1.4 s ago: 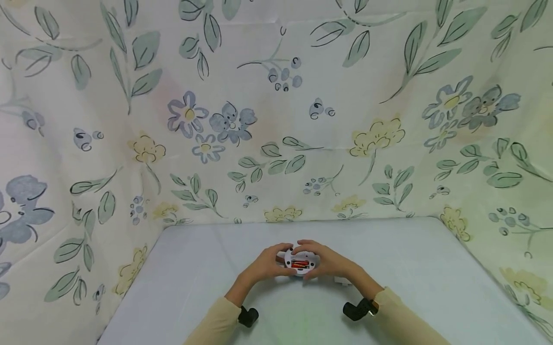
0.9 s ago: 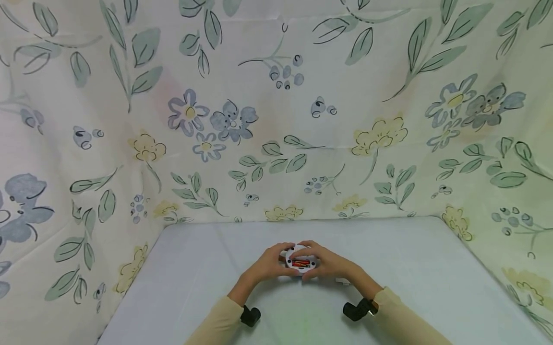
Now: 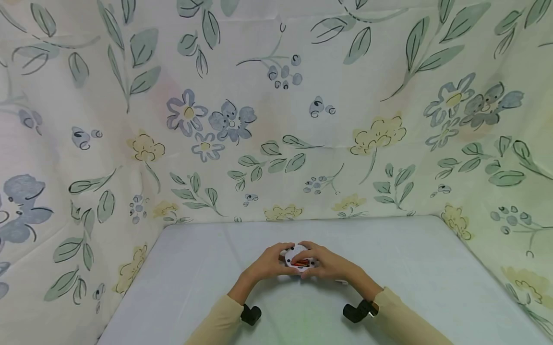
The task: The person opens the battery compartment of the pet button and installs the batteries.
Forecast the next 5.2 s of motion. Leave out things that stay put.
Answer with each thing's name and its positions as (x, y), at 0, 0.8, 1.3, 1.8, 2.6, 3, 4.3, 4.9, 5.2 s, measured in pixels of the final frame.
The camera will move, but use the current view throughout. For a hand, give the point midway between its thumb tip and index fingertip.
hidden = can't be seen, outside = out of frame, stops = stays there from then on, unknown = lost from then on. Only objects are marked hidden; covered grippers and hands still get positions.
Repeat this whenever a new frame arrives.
white battery cover: (343, 282) (343, 282) (343, 282) (343, 282) (346, 277) (346, 276) (337, 260) (322, 255) (316, 254)
right hand: (296, 272) (307, 257) (323, 252) (336, 256) (343, 281) (345, 281) (335, 263) (323, 258) (315, 257)

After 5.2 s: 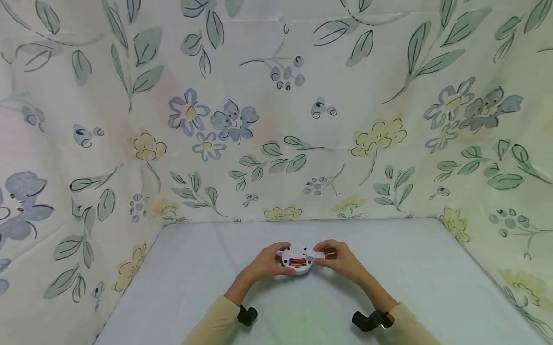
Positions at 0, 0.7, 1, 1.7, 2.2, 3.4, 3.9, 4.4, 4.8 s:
white battery cover: (315, 254) (305, 258) (302, 261) (298, 261) stops
right hand: (315, 257) (303, 261) (301, 264) (297, 265) (297, 266) (295, 267) (295, 266) (298, 259) (298, 256)

